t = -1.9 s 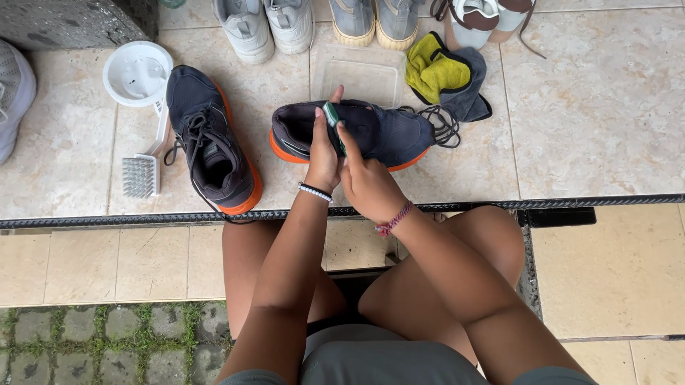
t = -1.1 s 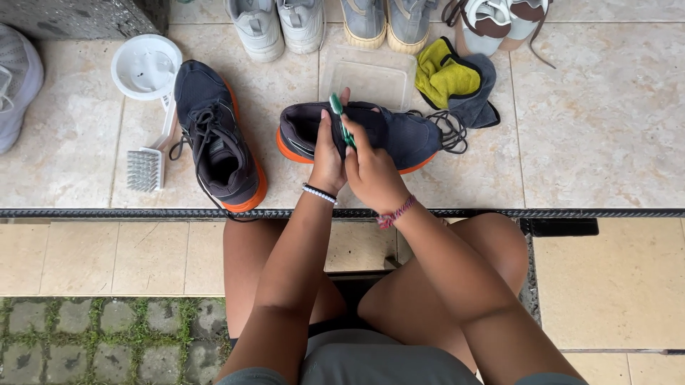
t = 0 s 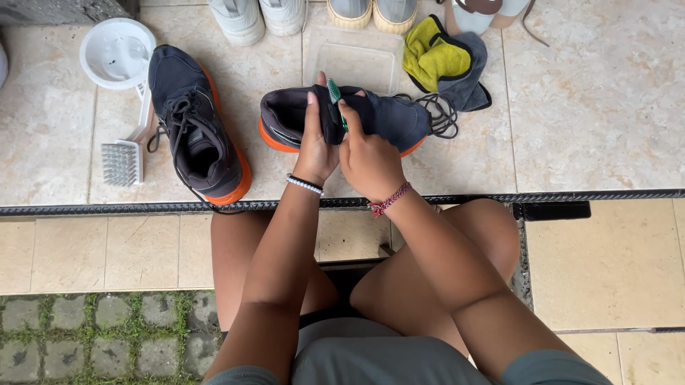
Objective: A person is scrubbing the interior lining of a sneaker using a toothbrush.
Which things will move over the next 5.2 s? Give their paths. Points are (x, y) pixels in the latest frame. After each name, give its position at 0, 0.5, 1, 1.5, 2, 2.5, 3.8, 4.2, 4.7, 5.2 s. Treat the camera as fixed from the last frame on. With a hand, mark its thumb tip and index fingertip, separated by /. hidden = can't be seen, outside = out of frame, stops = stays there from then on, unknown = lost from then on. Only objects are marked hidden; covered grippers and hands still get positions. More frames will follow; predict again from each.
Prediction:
green toothbrush: (342, 115) (352, 114) (351, 125) (348, 126) (340, 136) (348, 135) (375, 131) (378, 125) (376, 132) (363, 144)
left hand: (313, 97)/(322, 72) (314, 98)/(322, 72) (316, 97)/(320, 73) (317, 97)/(323, 71) (316, 98)/(327, 70) (316, 97)/(323, 70) (349, 102)/(348, 81) (342, 97)/(345, 78) stops
right hand: (350, 138)/(341, 104) (354, 129)/(355, 99) (349, 140)/(351, 113) (347, 143)/(350, 113) (342, 155)/(339, 125) (346, 150)/(347, 123) (372, 142)/(373, 121) (376, 128)/(379, 112) (375, 138)/(379, 121) (360, 152)/(361, 134)

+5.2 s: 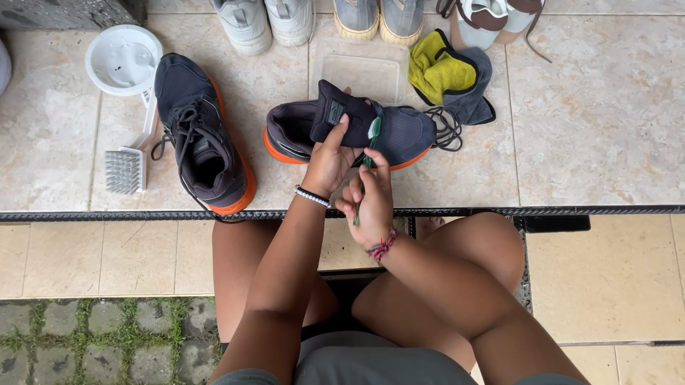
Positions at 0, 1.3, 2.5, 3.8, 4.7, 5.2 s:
green toothbrush: (367, 160) (376, 153) (355, 167) (379, 145) (380, 141) (382, 138)
left hand: (346, 112)/(354, 95) (345, 107)/(353, 95) (355, 107)/(349, 96) (372, 128)/(376, 120) (359, 120)/(349, 89) (355, 116)/(346, 86)
right hand: (364, 168)/(366, 151) (373, 158)/(390, 131) (352, 175)/(369, 141) (376, 149)/(391, 124) (374, 149)/(372, 127) (372, 148)/(365, 132)

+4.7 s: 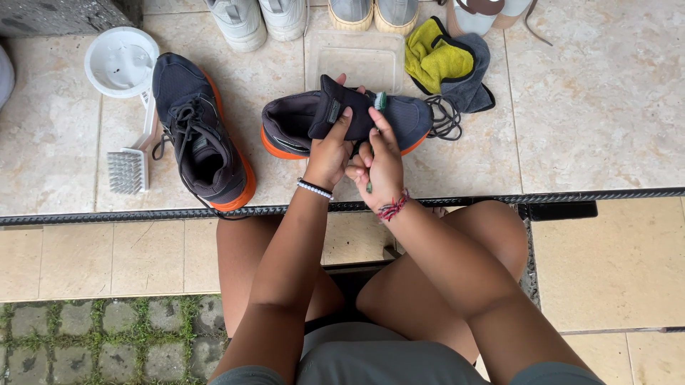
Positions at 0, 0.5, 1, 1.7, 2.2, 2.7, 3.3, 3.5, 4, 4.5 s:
green toothbrush: (376, 132) (378, 128) (376, 132) (369, 149) (372, 139) (375, 134) (366, 147) (363, 150) (355, 161) (360, 150)
left hand: (354, 110)/(342, 79) (349, 106)/(340, 77) (349, 106)/(341, 78) (353, 103)/(343, 77) (348, 103)/(344, 79) (351, 105)/(345, 79) (357, 98)/(351, 85) (355, 100)/(354, 87) (348, 100)/(352, 82) (348, 104)/(347, 81)
right hand: (370, 139)/(367, 117) (368, 139)/(361, 122) (372, 136)/(363, 127) (367, 153)/(379, 127) (369, 142)/(385, 113) (372, 137)/(387, 110) (374, 146)/(381, 119) (366, 149)/(374, 120) (357, 164)/(365, 136) (361, 150)/(370, 123)

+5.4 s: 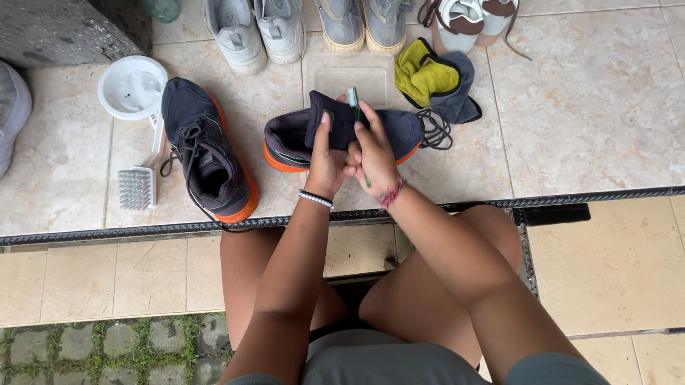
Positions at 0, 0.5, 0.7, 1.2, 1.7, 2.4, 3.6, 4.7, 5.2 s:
green toothbrush: (358, 126) (345, 129) (343, 132) (322, 125) (322, 120) (325, 108) (347, 125) (372, 102) (370, 103)
left hand: (315, 101)/(369, 148) (322, 114)/(361, 132) (327, 107)/(356, 112) (312, 105)/(340, 102) (307, 96)/(333, 99) (324, 92)/(334, 96) (320, 98)/(334, 96) (346, 115)/(333, 105) (346, 117)/(336, 106)
right hand: (358, 124)/(363, 101) (347, 165)/(346, 132) (344, 166)/(343, 132) (331, 176)/(318, 145) (328, 142)/(318, 109) (332, 136)/(323, 96) (347, 157)/(348, 143) (379, 112)/(372, 98) (377, 111)/(370, 102)

